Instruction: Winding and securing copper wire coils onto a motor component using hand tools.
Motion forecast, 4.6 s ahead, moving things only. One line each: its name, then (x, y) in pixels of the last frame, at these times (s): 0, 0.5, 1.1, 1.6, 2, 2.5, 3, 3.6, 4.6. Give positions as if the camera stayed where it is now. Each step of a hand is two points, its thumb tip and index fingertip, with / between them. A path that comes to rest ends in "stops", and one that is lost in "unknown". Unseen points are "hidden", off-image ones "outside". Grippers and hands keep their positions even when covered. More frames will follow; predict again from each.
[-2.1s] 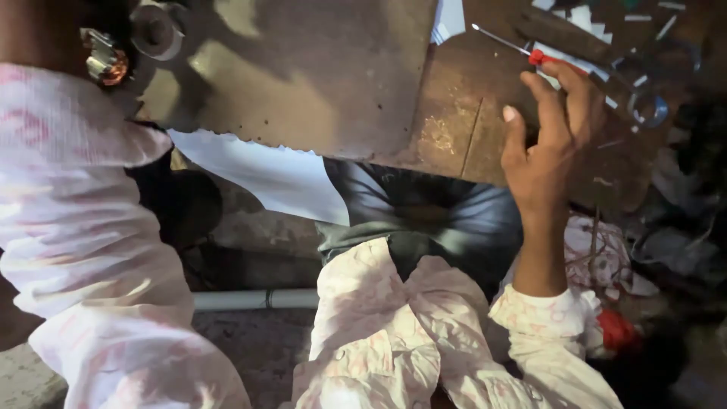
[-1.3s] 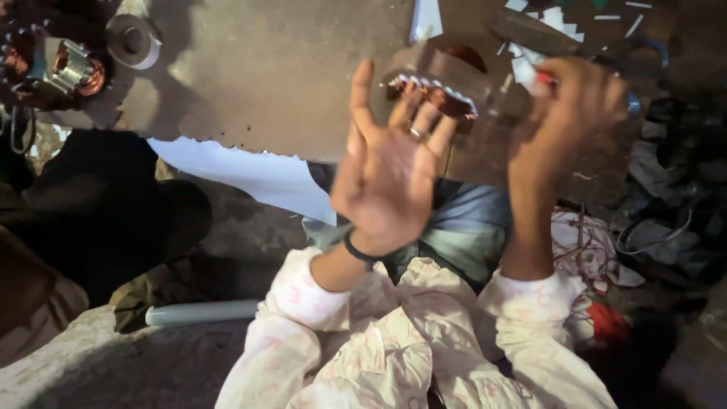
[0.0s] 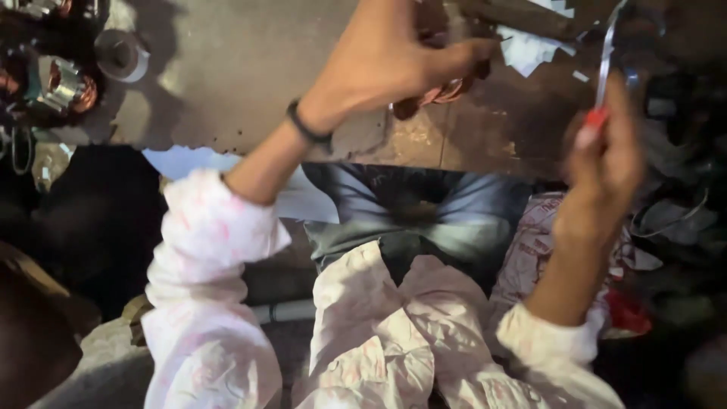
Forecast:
metal motor stator with copper windings: (445, 70) (425, 96) (429, 99) (430, 89) (441, 83) (448, 84) (442, 83) (437, 77) (443, 87)
red-handled screwdriver: (598, 114) (460, 177) (442, 181) (427, 184) (477, 185) (466, 184) (469, 170) (446, 150) (455, 164)
left hand: (486, 73)/(474, 64) (433, 111)/(391, 10) (438, 107)/(399, 18) (444, 101)/(420, 21) (461, 92)/(442, 16) (456, 98)/(455, 20) (461, 96)/(453, 22) (453, 86)/(419, 11) (467, 68)/(452, 53)
right hand: (587, 125)/(609, 79) (459, 187)/(463, 168) (424, 173)/(416, 165) (413, 181)/(409, 162) (474, 196)/(477, 168) (460, 184)/(456, 161) (458, 180)/(458, 159) (436, 160)/(440, 135) (438, 153)/(440, 139)

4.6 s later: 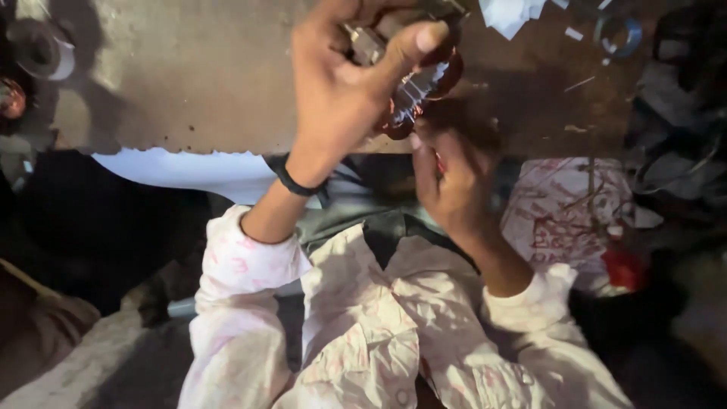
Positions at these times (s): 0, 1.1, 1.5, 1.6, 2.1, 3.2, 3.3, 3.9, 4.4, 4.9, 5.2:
metal motor stator with copper windings: (415, 68) (465, 38) (448, 47) (437, 45) (435, 73) (385, 102) (388, 106) (379, 94) (389, 90) (388, 67) (389, 64)
red-handled screwdriver: (434, 155) (495, 168) (466, 135) (458, 130) hidden outside stops
left hand: (439, 44)/(423, 28) (517, 44)/(453, 24) (496, 27)/(471, 14) (477, 28)/(460, 29) (466, 31)/(462, 20) (362, 111)/(363, 73) (365, 118)/(367, 77) (361, 105)/(357, 70) (368, 99)/(365, 67) (389, 15)/(391, 7) outside/(384, 9)
right hand: (419, 141)/(419, 126) (483, 159)/(484, 139) (457, 128)/(467, 119) (446, 123)/(457, 116) (452, 121)/(457, 116) (390, 163)/(394, 143) (393, 159)/(398, 142) (386, 147)/(382, 143) (377, 149)/(384, 144) (373, 141)/(381, 126) (396, 122)/(386, 118)

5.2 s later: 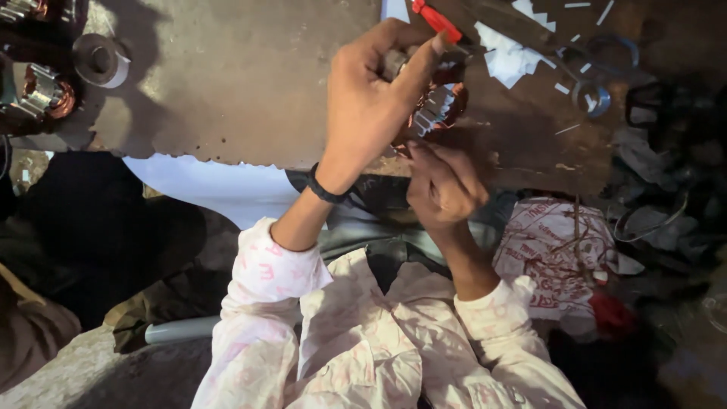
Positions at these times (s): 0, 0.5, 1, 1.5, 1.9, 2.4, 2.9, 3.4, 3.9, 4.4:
metal motor stator with copper windings: (427, 98) (445, 96) (449, 94) (466, 99) (461, 98) (466, 100) (460, 100) (462, 83) (463, 69) (468, 70)
left hand: (436, 45)/(427, 53) (481, 85)/(470, 69) (489, 89)/(479, 67) (508, 81)/(493, 66) (506, 84)/(494, 76) (510, 98)/(491, 84) (506, 73)/(489, 66) (504, 46)/(491, 50) (503, 42)/(490, 48) (507, 47)/(494, 43)
right hand: (422, 148)/(416, 143) (429, 162)/(421, 156) (432, 161)/(431, 151) (471, 162)/(457, 147) (469, 156)/(453, 152) (472, 154)/(459, 142) (495, 147)/(483, 134) (415, 165)/(428, 137) (437, 143)/(430, 136) (430, 146)/(433, 136)

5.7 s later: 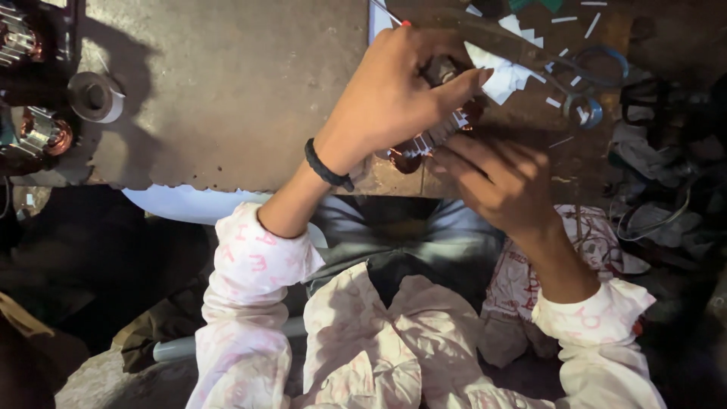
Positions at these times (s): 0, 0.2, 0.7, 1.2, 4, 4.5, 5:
metal motor stator with copper windings: (438, 111) (434, 109) (423, 121) (444, 103) (425, 127) stops
copper wire coil loop: hidden hidden hidden hidden (264, 98) (315, 126) (454, 101)
left hand: (482, 78)/(466, 72) (478, 76)/(464, 76) (449, 94)/(441, 91) (461, 107)/(451, 82) unknown
right hand: (445, 162)/(440, 154) (455, 158)/(440, 150) (464, 186)/(461, 158) (515, 129)/(532, 107) (458, 14)/outside (326, 105)/(330, 77) (666, 158)/(582, 166)

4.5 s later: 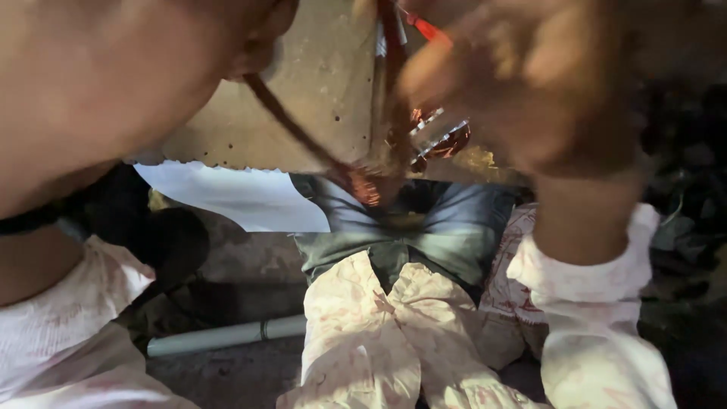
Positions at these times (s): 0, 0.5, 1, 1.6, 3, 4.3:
metal motor stator with copper windings: (437, 134) (437, 134) (437, 134) (437, 134) (437, 134) (458, 141)
copper wire coil loop: (341, 119) (482, 96) (608, 202) (576, 246) (594, 231) (521, 175)
right hand: (377, 88)/(377, 64) (677, 149)/(601, 156) (599, 156)/(585, 134) (564, 255)/(607, 247) (575, 242)/(622, 234) (513, 186)/(558, 169)

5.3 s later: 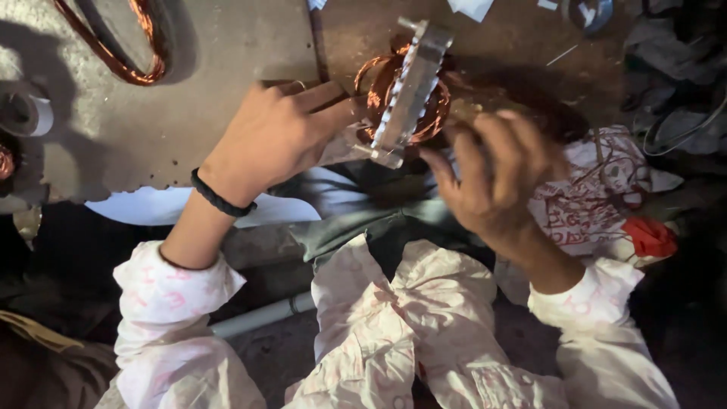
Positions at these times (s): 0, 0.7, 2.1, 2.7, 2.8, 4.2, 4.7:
metal motor stator with copper windings: (409, 95) (400, 92) (397, 89) (400, 81) (399, 84) (403, 82) (393, 73)
copper wire coil loop: (477, 100) (471, 96) (480, 92) (482, 97) (481, 101) (499, 104) (506, 83)
left hand: (333, 128)/(359, 102) (337, 87)/(350, 58) (339, 103)/(353, 82) (342, 122)/(347, 102) (338, 136)/(345, 109) (388, 160)/(360, 95) (386, 154)/(343, 81)
right hand: (421, 148)/(462, 112) (446, 105)/(444, 95) (441, 112)/(434, 98) (431, 130)/(426, 107) (434, 153)/(426, 135) (559, 118)/(554, 112) (573, 126)/(576, 121)

